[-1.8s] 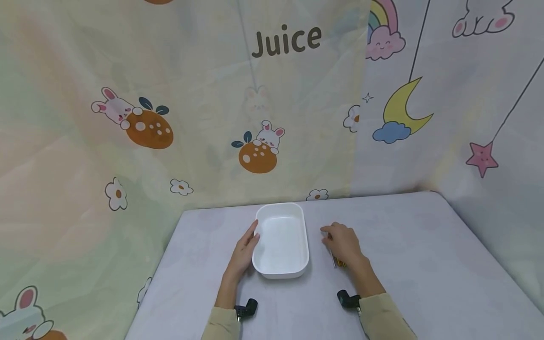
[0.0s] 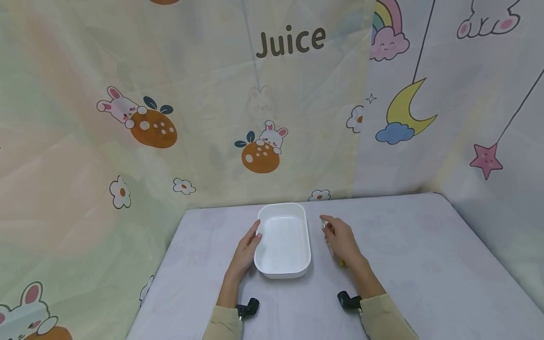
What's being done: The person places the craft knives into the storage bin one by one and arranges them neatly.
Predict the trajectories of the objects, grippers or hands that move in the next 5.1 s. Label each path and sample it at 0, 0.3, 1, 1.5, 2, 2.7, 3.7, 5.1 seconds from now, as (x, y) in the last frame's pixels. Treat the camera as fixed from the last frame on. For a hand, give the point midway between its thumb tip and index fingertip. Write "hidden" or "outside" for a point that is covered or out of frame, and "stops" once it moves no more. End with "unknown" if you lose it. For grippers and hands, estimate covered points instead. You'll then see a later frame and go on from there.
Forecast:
silver craft knife: (328, 241) (325, 236) (318, 232) (306, 232) (297, 231) (285, 231) (275, 236) (274, 245)
right hand: (324, 224) (324, 224) (319, 219) (306, 218) (295, 219) (284, 219) (273, 224) (271, 242)

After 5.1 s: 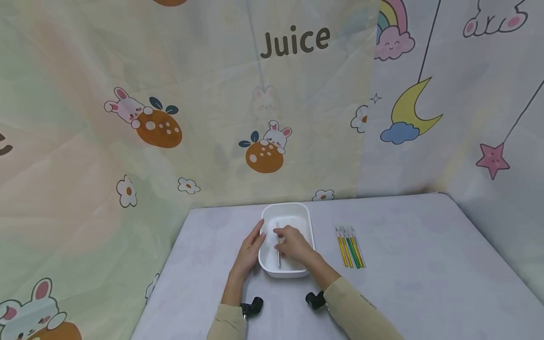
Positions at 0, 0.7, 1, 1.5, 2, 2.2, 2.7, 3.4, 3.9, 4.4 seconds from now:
right hand: (275, 241) (274, 245) (274, 247) (274, 248) (274, 249) (273, 246) (275, 233) (300, 221) (318, 220) (322, 221)

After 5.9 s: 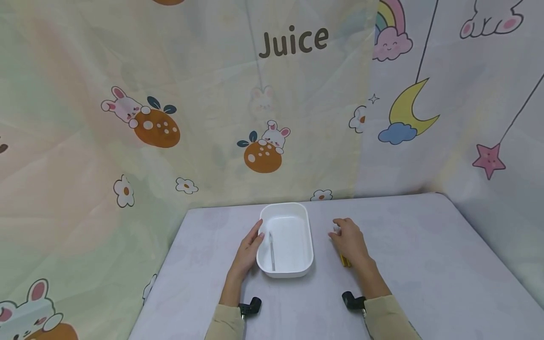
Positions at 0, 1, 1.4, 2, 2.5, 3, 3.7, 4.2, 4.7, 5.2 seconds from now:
gold craft knife: (342, 255) hidden hidden hidden (338, 251) (334, 248) (325, 242) (320, 235) (318, 230) (302, 232)
right hand: (334, 229) (329, 237) (330, 236) (333, 238) (332, 236) (331, 232) (325, 224) (322, 219) (320, 213) (304, 215)

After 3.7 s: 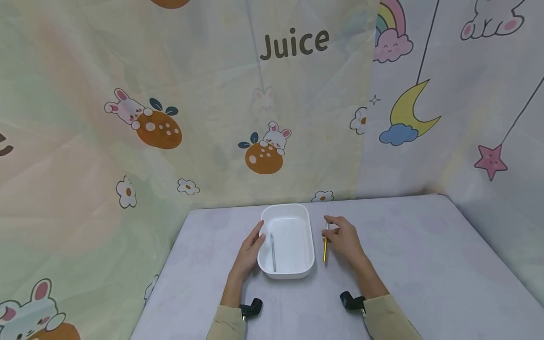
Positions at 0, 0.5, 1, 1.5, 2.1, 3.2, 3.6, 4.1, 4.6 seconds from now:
gold craft knife: (326, 243) (321, 236) (319, 231) (304, 232) (293, 237) (282, 240) (280, 244) (280, 250) (280, 253)
right hand: (326, 225) (323, 220) (321, 214) (305, 216) (293, 220) (283, 225) (280, 230) (279, 237) (277, 242)

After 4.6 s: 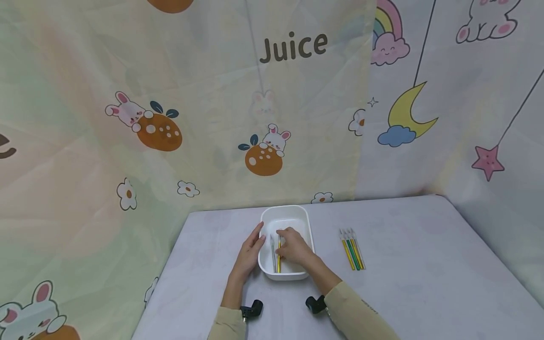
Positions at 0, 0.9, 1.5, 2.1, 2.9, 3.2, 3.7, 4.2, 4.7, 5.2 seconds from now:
right hand: (277, 243) (276, 249) (276, 246) (278, 226) (303, 221) (315, 222) (324, 220) (331, 222) (334, 223) (335, 226)

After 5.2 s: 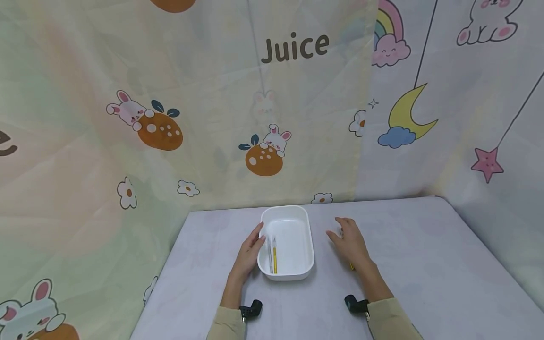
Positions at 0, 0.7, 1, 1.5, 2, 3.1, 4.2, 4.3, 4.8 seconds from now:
gold craft knife: (349, 259) (349, 259) (348, 258) (345, 256) (339, 251) (330, 238) (321, 232) (318, 232) (309, 233)
right hand: (335, 226) (332, 234) (331, 241) (334, 240) (335, 237) (331, 227) (322, 219) (320, 219) (310, 220)

